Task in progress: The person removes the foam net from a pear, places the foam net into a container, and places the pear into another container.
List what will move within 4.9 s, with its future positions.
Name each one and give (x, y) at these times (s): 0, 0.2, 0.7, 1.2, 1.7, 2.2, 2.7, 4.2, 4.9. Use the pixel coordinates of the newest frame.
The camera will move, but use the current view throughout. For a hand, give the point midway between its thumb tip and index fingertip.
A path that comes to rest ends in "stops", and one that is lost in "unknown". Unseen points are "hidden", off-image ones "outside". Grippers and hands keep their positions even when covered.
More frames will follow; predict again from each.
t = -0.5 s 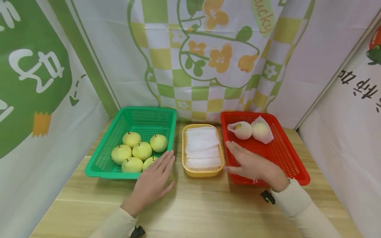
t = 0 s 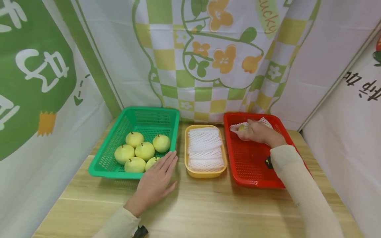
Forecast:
yellow-green pear: (244, 132) (243, 131) (242, 132) (242, 131) (242, 126) (228, 143) (209, 194) (207, 192) (210, 194)
white foam net: (239, 130) (239, 129) (237, 129) (236, 129) (237, 125) (226, 143) (203, 195) (205, 196) (209, 195)
right hand: (232, 128) (235, 128) (235, 129) (234, 130) (234, 124) (220, 143) (205, 191) (206, 190) (211, 195)

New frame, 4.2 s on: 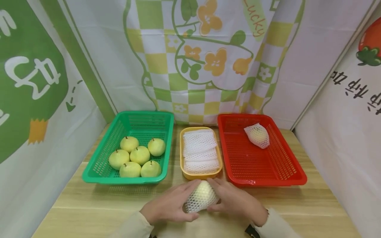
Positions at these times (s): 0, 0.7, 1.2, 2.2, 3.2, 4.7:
yellow-green pear: (203, 194) (206, 195) (200, 196) (199, 196) (201, 200) (230, 193)
left hand: (195, 194) (198, 193) (194, 195) (196, 193) (192, 195) (187, 190)
right hand: (202, 191) (208, 197) (200, 194) (198, 195) (195, 197) (219, 193)

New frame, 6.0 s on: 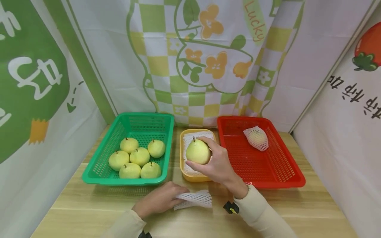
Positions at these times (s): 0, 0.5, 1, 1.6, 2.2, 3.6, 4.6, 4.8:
yellow-green pear: (198, 152) (173, 144) (157, 144) (154, 150) stops
white foam net: (195, 200) (191, 198) (186, 195) (184, 195) (183, 195) (187, 193) (192, 194) (196, 190)
right hand: (187, 150) (163, 143) (147, 144) (145, 149) (146, 151) (157, 144) (211, 168) (211, 171)

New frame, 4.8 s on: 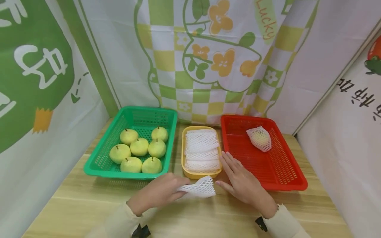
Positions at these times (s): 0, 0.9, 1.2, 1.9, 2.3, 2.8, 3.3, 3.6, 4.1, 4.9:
white foam net: (198, 188) (204, 148) (206, 155) stops
yellow-green pear: (260, 138) (260, 138) (260, 138) (260, 138) (260, 138) (260, 138) (261, 138) (259, 137) (258, 134) (252, 117)
white foam net: (260, 138) (260, 138) (260, 138) (260, 138) (260, 138) (260, 138) (258, 138) (256, 137) (252, 132) (248, 117)
left hand: (185, 187) (190, 144) (194, 156) (208, 160) (192, 159) (167, 166) stops

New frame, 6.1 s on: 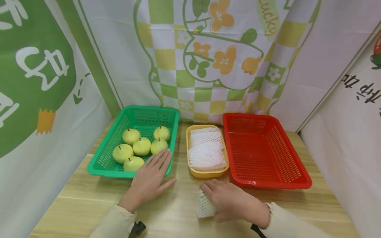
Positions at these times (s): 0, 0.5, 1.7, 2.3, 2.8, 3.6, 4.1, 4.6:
yellow-green pear: (210, 202) (207, 200) (209, 198) (204, 198) (195, 198) (189, 199) stops
white foam net: (205, 204) (203, 201) (208, 198) (209, 199) (212, 202) (210, 130) (202, 140) (202, 144)
left hand: (169, 165) (172, 167) (201, 191) (200, 193) (195, 196) (188, 195) stops
right hand: (203, 200) (201, 195) (201, 194) (202, 197) (211, 201) (212, 133) (202, 139) (205, 150)

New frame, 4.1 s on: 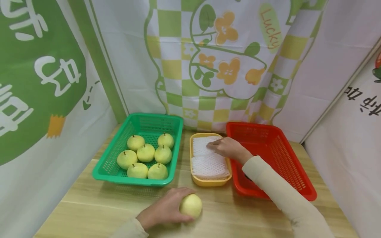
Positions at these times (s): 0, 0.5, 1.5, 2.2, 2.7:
yellow-green pear: (191, 206) (192, 205) (191, 205) (173, 189) (157, 130)
left hand: (190, 203) (191, 202) (190, 203) (173, 188) (156, 132)
right hand: (205, 146) (208, 158) (217, 170) (217, 175) (217, 175)

